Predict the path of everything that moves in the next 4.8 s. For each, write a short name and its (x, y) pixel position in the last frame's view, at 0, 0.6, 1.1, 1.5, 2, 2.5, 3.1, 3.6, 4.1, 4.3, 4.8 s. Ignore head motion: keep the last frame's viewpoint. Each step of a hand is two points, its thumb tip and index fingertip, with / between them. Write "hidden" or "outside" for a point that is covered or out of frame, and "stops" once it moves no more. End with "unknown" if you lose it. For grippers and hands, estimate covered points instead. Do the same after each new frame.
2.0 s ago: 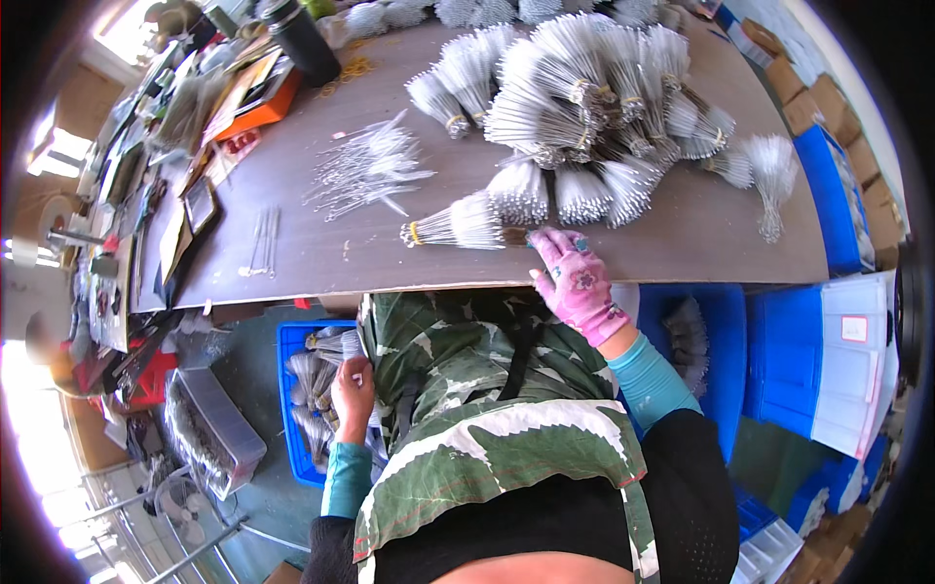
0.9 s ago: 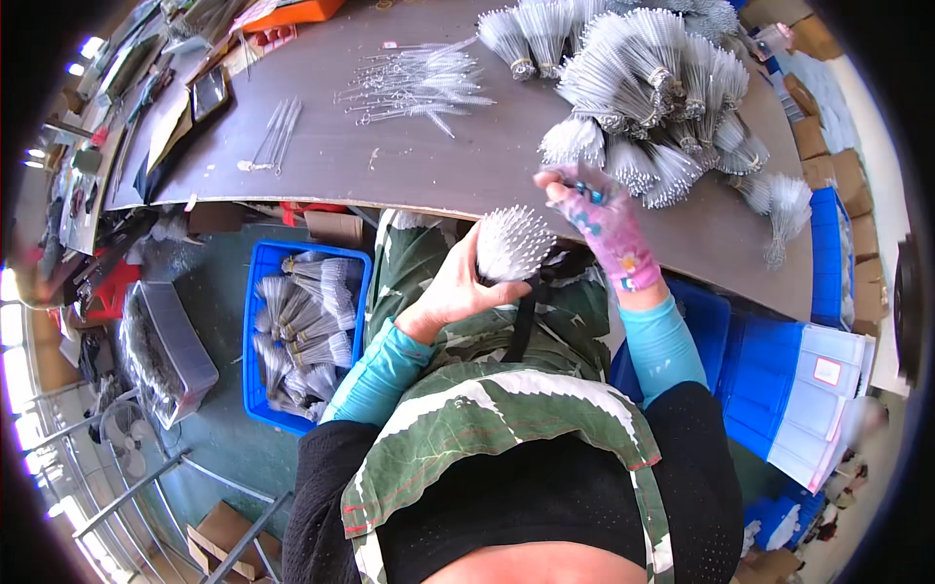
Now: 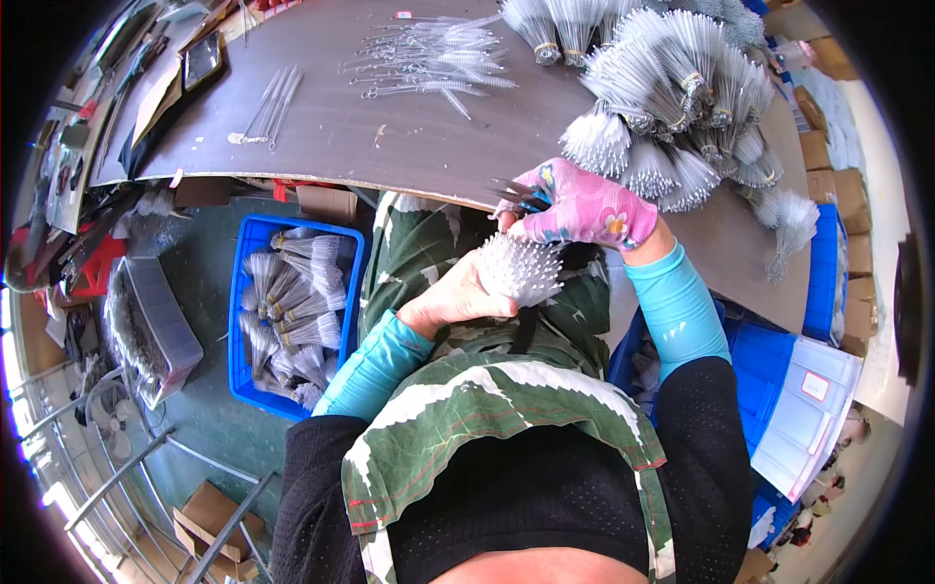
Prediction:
banded bundle of white straw brushes: (517, 270) (480, 231) (473, 230) (465, 231) (480, 230) (474, 231) (485, 229) (491, 229) (549, 177) (557, 168) (565, 159)
small snips with teal handles: (524, 196) (518, 200) (524, 188) (515, 214) (541, 69) (536, 199) (519, 228) (559, 190) (589, 153) (601, 139) (630, 104)
left hand: (517, 309)/(536, 254) (449, 219)/(467, 214) (427, 211)/(469, 207) (421, 210)/(481, 216) (434, 216)/(464, 210) (433, 212)/(470, 207) (442, 210)/(484, 211) (518, 271)/(513, 237) (578, 213)/(575, 168) stops
right hand: (519, 232)/(508, 221) (510, 212)/(515, 195) (507, 209)/(501, 206) (501, 207)/(500, 202) (531, 25)/(535, 23) (537, 172)/(527, 208) (490, 266)/(503, 201) (534, 210)/(529, 174) (537, 78)/(544, 77) (556, 50)/(553, 47) (598, 94)/(587, 94)

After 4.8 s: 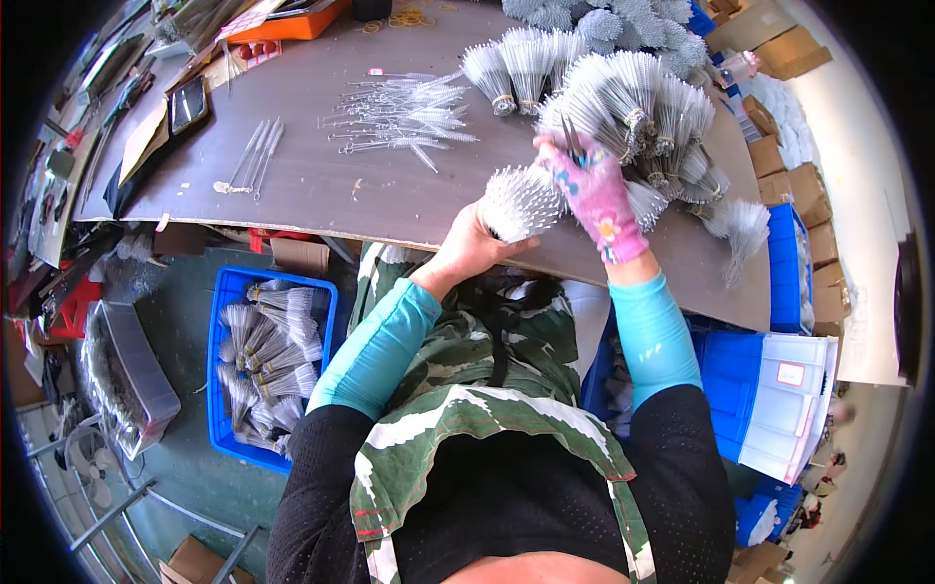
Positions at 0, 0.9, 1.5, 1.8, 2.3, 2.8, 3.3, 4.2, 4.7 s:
banded bundle of white straw brushes: (520, 204) (478, 274) (467, 276) (461, 291) (451, 277) (464, 283) (468, 272) (466, 278) (467, 279)
small snips with teal handles: (574, 147) (518, 264) (488, 217) (477, 236) (573, 136) (511, 129) (528, 228) (527, 276) (515, 285)
left hand: (534, 245)/(529, 207) (498, 303)/(494, 267) (492, 316)/(494, 291) (487, 340)/(487, 320) (473, 326)/(479, 279) (484, 312)/(474, 264) (491, 293)/(484, 265) (487, 291)/(479, 269) (482, 296)/(480, 275)
right hand: (546, 142)/(536, 143) (497, 293)/(495, 244) (474, 238)/(467, 233) (468, 257)/(460, 253) (551, 110)/(538, 112) (492, 122)/(492, 105) (512, 222)/(498, 217) (517, 282)/(505, 279) (518, 273)/(508, 297)

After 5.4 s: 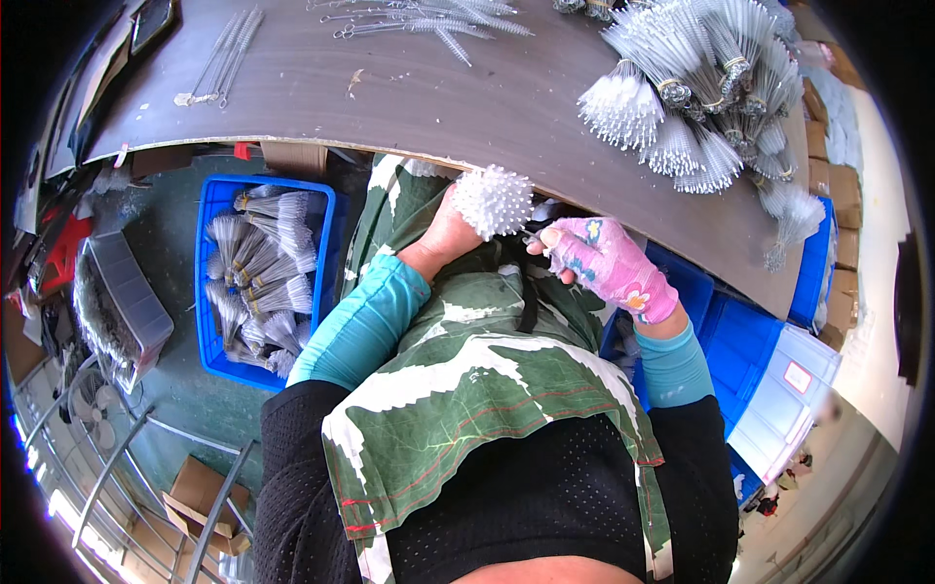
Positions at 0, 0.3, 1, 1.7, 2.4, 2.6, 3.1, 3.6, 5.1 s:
banded bundle of white straw brushes: (492, 201) (495, 201) (500, 198) (507, 202) (507, 202) (507, 203) (529, 196) (510, 197) (504, 207)
small snips with teal handles: (544, 242) (538, 243) (557, 202) (546, 182) (551, 187) (549, 183) (608, 182) (553, 205) (515, 177)
left hand: (515, 211)/(515, 190) (523, 216)/(515, 196) (524, 215)/(522, 195) (516, 214)/(526, 197) (515, 217)/(525, 196) (519, 219)/(527, 194) (537, 257)/(551, 224) (529, 232)/(521, 183) (528, 236)/(522, 192)
right hand: (552, 234)/(540, 252) (543, 235)/(531, 254) (564, 190)/(557, 209) (535, 186)/(554, 182) (537, 179)/(564, 197) (535, 178)/(563, 199) (583, 187)/(575, 147) (517, 227)/(543, 167) (521, 182)/(516, 161)

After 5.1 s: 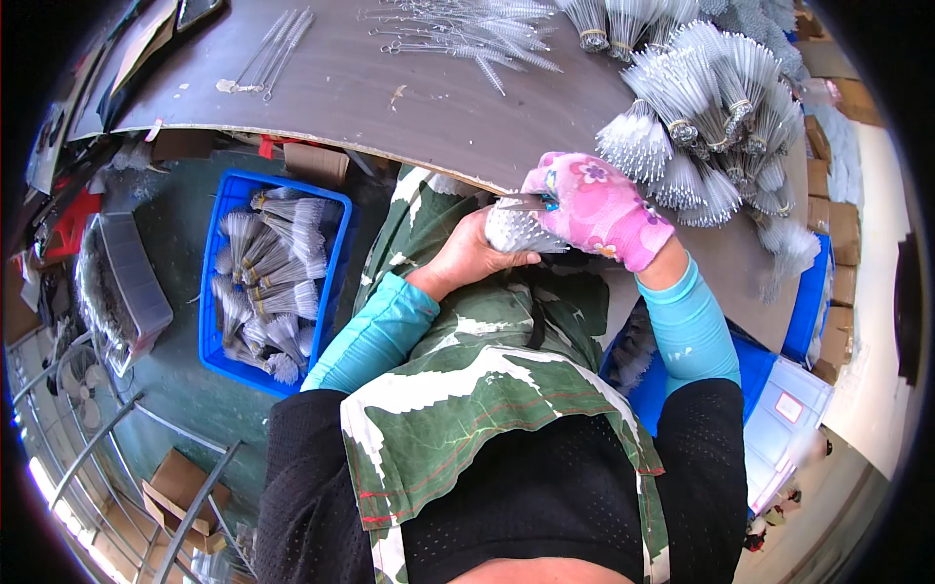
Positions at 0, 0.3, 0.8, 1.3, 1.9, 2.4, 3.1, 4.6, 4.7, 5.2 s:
banded bundle of white straw brushes: (519, 229) (517, 227) (517, 227) (513, 228) (537, 229) (552, 224) (560, 220) (555, 225) (555, 226) (542, 217)
small snips with teal handles: (532, 201) (532, 201) (612, 38) (636, 226) (616, 250) (640, 243) (656, 232) (630, 228) (640, 229) (618, 222)
left hand: (539, 258)/(536, 216) (533, 259)/(537, 226) (526, 257)/(531, 222) (525, 258)/(529, 225) (560, 270)/(566, 236) (572, 253)/(571, 241) (573, 245)/(576, 228) (565, 248)/(567, 225) (564, 249)/(567, 228) (557, 242)/(553, 216)
right hand: (538, 207)/(534, 187) (540, 211)/(539, 187) (573, 18)/(575, 15) (610, 207)/(604, 194) (593, 246)/(598, 224) (610, 241)/(621, 210) (626, 228)/(634, 219) (603, 233)/(608, 204) (602, 235)/(610, 198) (590, 215)/(592, 212)

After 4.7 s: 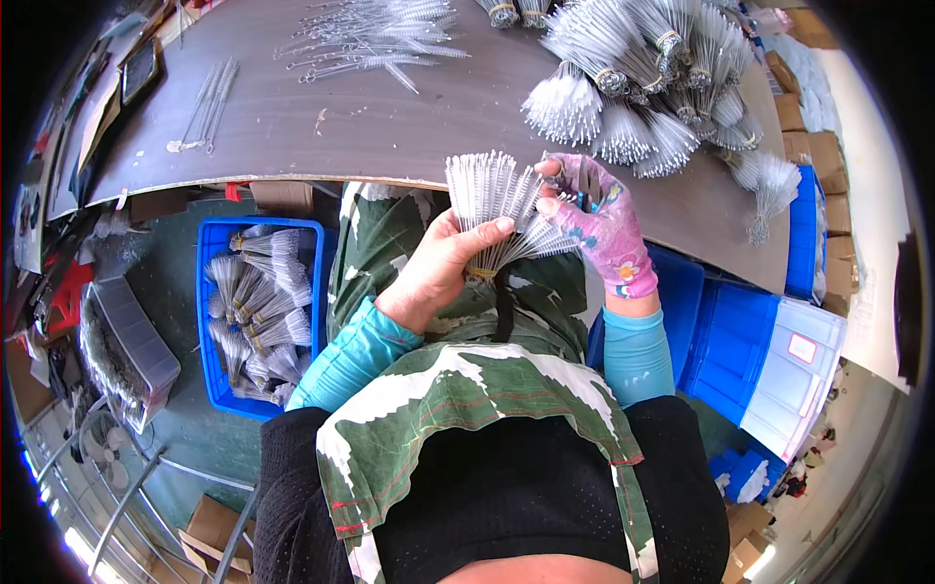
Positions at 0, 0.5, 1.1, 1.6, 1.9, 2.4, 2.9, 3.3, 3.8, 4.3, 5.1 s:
banded bundle of white straw brushes: (495, 207) (481, 201) (360, 166) (395, 169) (395, 186) (436, 181) (479, 187) (491, 199) (494, 213) (503, 236) (502, 273)
small snips with teal handles: (583, 190) (557, 189) (457, 99) (484, 52) (497, 33) (506, 133) (560, 154) (576, 163) (573, 182) (580, 199) (557, 263)
single thin wire brush: hidden hidden hidden (439, 135) outside hidden hidden hidden hidden hidden hidden
left hand: (507, 228)/(510, 207) (499, 222)/(494, 199) (386, 184)/(375, 160) (411, 196)/(396, 169) (406, 212)/(395, 181) (460, 207)/(452, 166) (485, 208)/(486, 181) (495, 219)/(494, 189) (497, 234)/(496, 198) (500, 250)/(500, 210) (495, 285)/(502, 243)
right hand: (544, 206)/(545, 166) (525, 188)/(528, 185) (415, 91)/(420, 95) (487, 53)/(483, 65) outside (470, 150)/(460, 116) (531, 165)/(526, 143) (536, 179)/(536, 156) (537, 197)/(531, 180) (554, 202)/(545, 193) (556, 242)/(558, 270)

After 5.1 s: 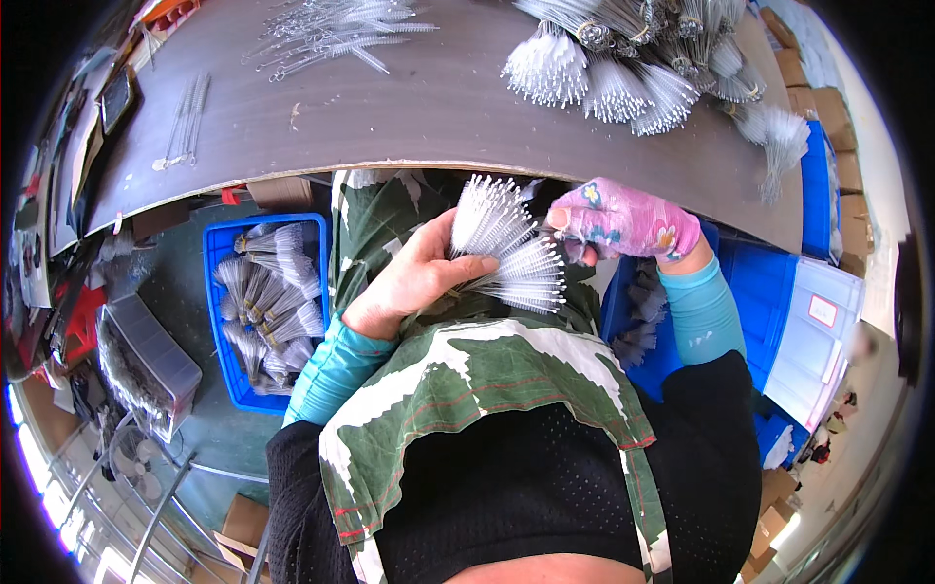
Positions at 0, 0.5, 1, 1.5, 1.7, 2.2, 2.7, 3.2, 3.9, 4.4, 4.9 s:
banded bundle of white straw brushes: (501, 248) (498, 254) (495, 257) (497, 261) (495, 263) (493, 262) (488, 223) (488, 184) (465, 157) (447, 162) (418, 160)
small snips with teal handles: (557, 234) (547, 237) (551, 234) (546, 246) (540, 251) (544, 239) (536, 176) (546, 113) (510, 87) (501, 107) (454, 17)
left hand: (494, 262)/(499, 217) (492, 268)/(498, 224) (490, 273)/(498, 231) (491, 276)/(498, 232) (490, 277)/(496, 232) (486, 276)/(494, 237) (494, 249)/(494, 200) (493, 206)/(491, 167) (479, 175)/(468, 142) (473, 176)/(453, 144) (435, 172)/(412, 141)
right hand: (553, 211)/(560, 241) (544, 227)/(568, 255) (553, 226)/(571, 253) (543, 237)/(561, 261) (540, 238)/(559, 259) (543, 235)/(563, 253) (512, 204)/(513, 181) (523, 134)/(506, 125) (485, 122)/(472, 101) (475, 133)/(470, 123) outside

